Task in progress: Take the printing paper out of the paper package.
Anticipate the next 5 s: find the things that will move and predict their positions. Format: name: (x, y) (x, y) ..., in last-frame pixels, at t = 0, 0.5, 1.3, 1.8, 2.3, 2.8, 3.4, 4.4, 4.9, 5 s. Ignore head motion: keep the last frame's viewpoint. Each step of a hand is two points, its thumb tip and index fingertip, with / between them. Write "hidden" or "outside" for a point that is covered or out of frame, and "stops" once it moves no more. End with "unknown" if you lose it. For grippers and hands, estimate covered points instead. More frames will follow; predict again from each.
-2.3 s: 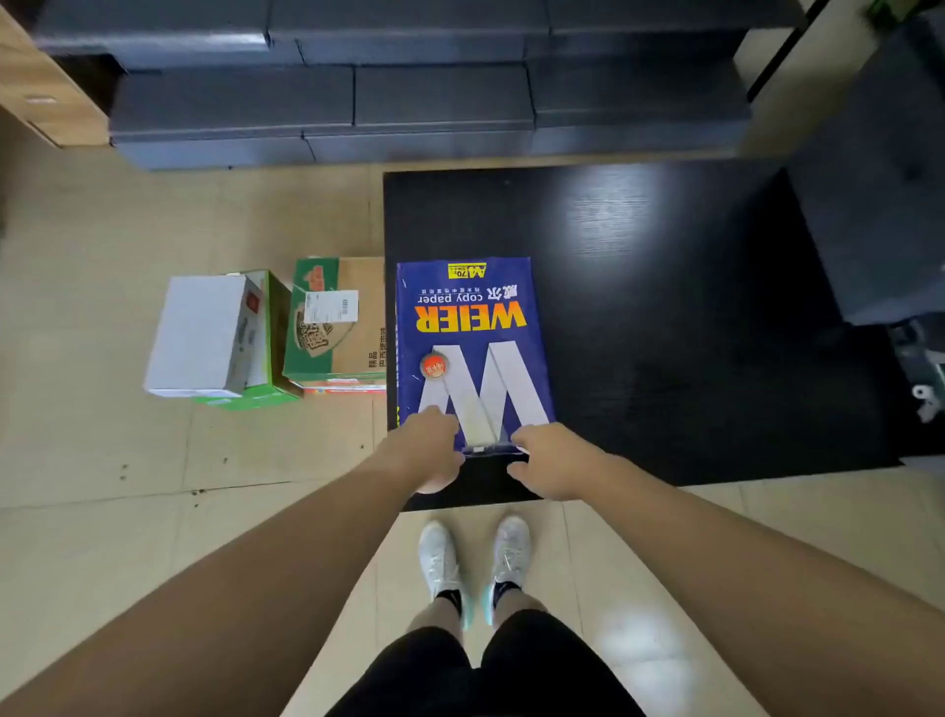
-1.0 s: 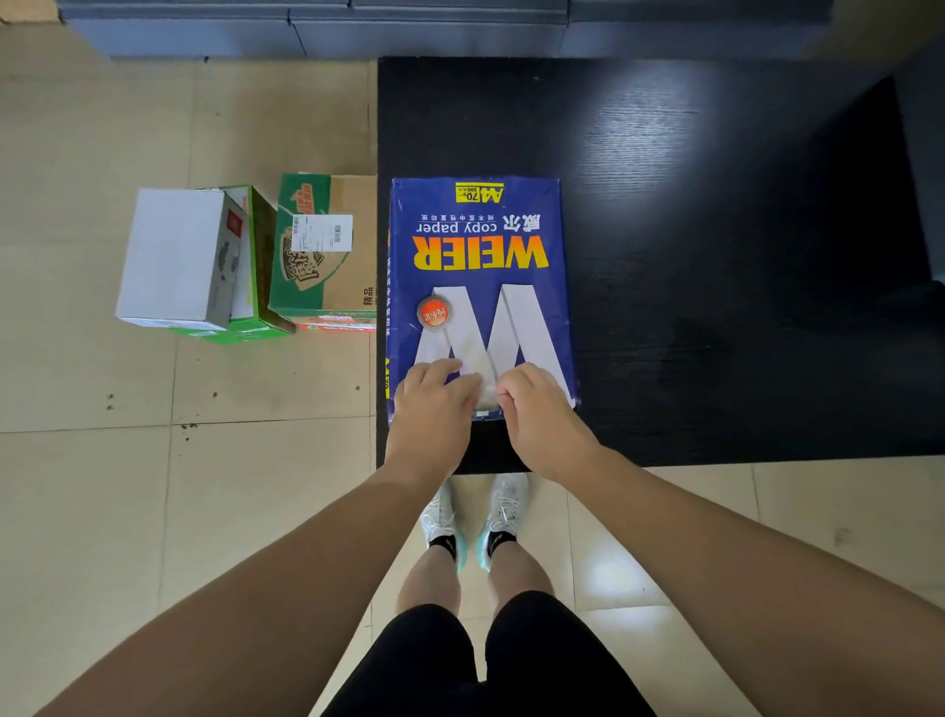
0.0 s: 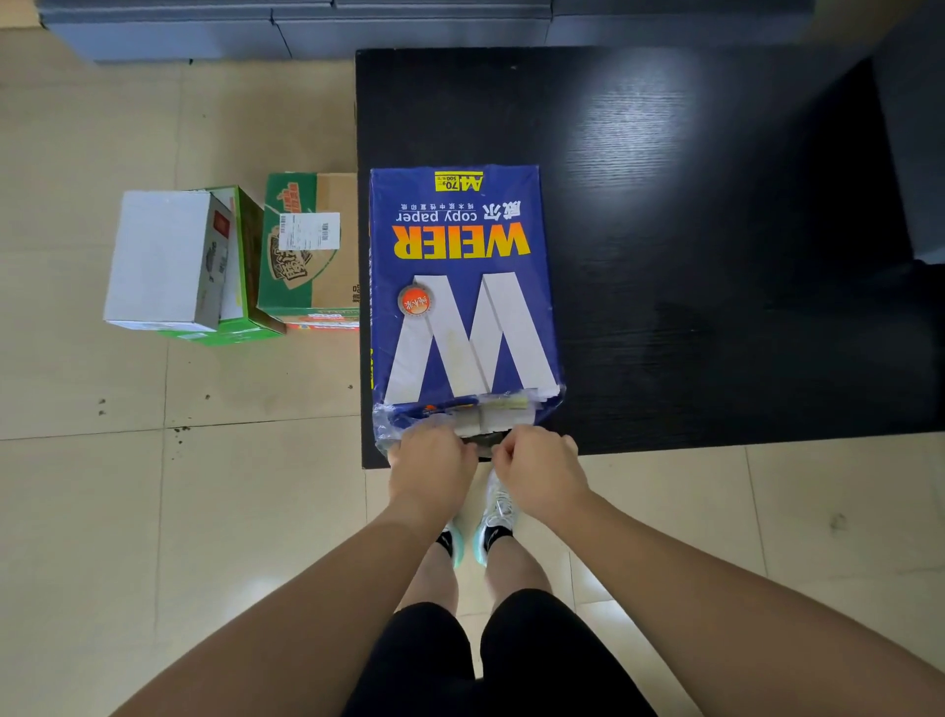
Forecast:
white printing paper stack: hidden hidden (524, 394) (520, 397) (515, 403) (504, 406) (483, 437) (485, 461) (493, 530) (498, 549)
left hand: (463, 438)/(453, 462) (469, 437)/(449, 422) (462, 456)/(469, 411) (468, 450)/(468, 406) (489, 457)/(468, 408) (467, 442)/(454, 426) (414, 428)/(411, 463) (437, 482)/(428, 482) (445, 596)/(432, 581) (449, 622)/(435, 602)
right hand: (505, 441)/(508, 460) (522, 430)/(537, 436) (559, 394)/(549, 408) (561, 389)/(548, 406) (559, 414)/(550, 423) (555, 407)/(549, 414) (556, 422)/(547, 426) (547, 477)/(542, 474) (570, 580)/(562, 585) (576, 609)/(565, 615)

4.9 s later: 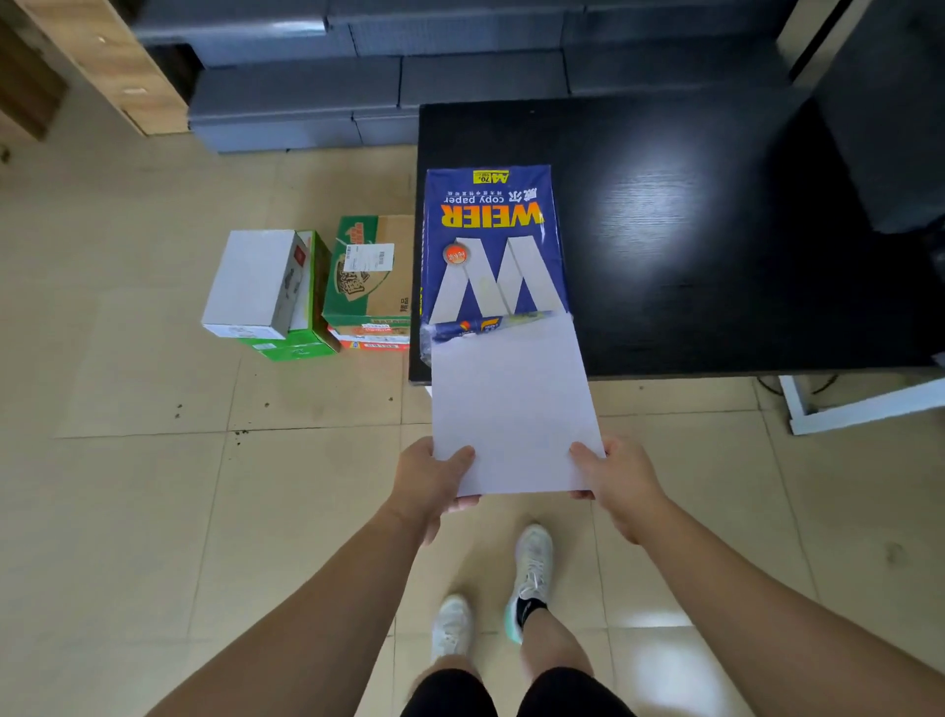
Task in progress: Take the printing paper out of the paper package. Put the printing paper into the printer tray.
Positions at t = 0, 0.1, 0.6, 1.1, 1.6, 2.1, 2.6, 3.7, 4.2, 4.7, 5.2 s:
white printing paper stack: (512, 404) (516, 412) (668, 487) outside outside hidden outside outside outside outside outside
left hand: (472, 451)/(461, 451) (475, 466)/(463, 464) (568, 523)/(572, 515) outside outside outside outside outside outside outside outside
right hand: (577, 447)/(569, 450) (581, 464)/(572, 468) (716, 601)/(702, 593) outside outside outside outside outside outside outside outside

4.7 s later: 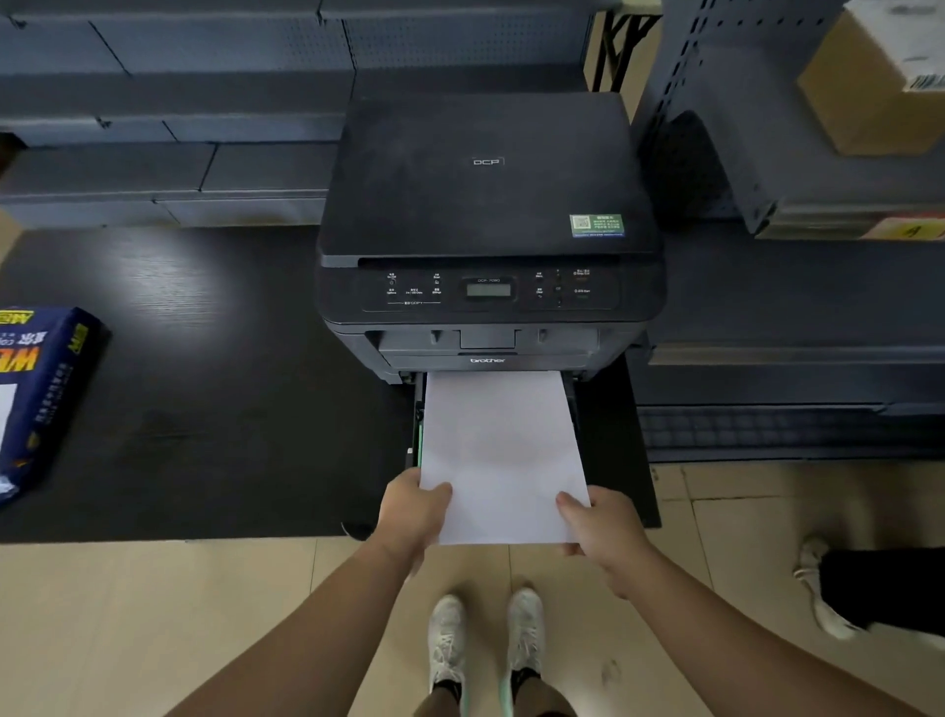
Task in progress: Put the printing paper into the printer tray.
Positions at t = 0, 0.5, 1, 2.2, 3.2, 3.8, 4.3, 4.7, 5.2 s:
white printing paper stack: (499, 451) (498, 431) stops
left hand: (441, 491)/(449, 490) (443, 452)/(447, 449) (443, 445)/(433, 439) (423, 460)/(414, 447) (420, 457)/(420, 455) (420, 455)/(422, 457) (421, 454)/(427, 462) (418, 457)/(425, 468) (418, 456)/(423, 460)
right hand: (563, 496)/(554, 502) (551, 455)/(547, 457) (550, 445)/(548, 461) (575, 459)/(579, 465) (575, 459)/(583, 468) (571, 463)/(581, 477) stops

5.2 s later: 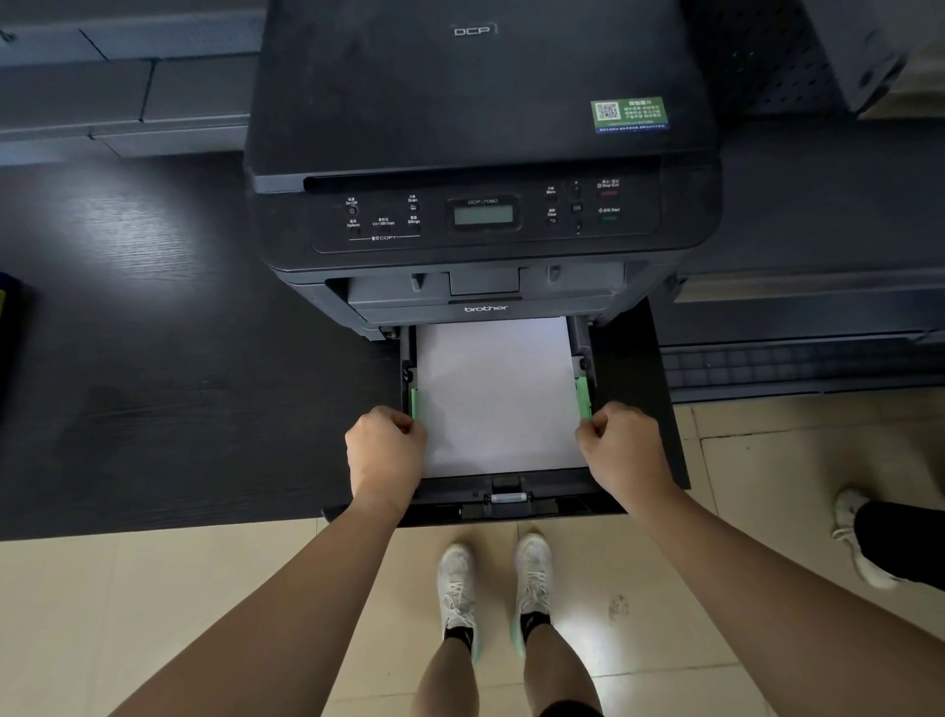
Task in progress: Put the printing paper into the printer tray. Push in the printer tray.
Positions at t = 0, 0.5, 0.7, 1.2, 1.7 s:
white printing paper stack: (496, 393) (496, 393) (496, 393) (496, 393) (490, 335)
black printer paper tray: (499, 418) (499, 418) (499, 418) (501, 416) (492, 348)
left hand: (409, 425)/(414, 429) (407, 470)/(353, 419) (405, 546)/(330, 471) (397, 525)/(336, 478) (393, 384)/(330, 351)
right hand: (588, 424)/(595, 438) (606, 476)/(634, 411) (609, 533)/(646, 449) (610, 518)/(651, 462) (592, 385)/(620, 351)

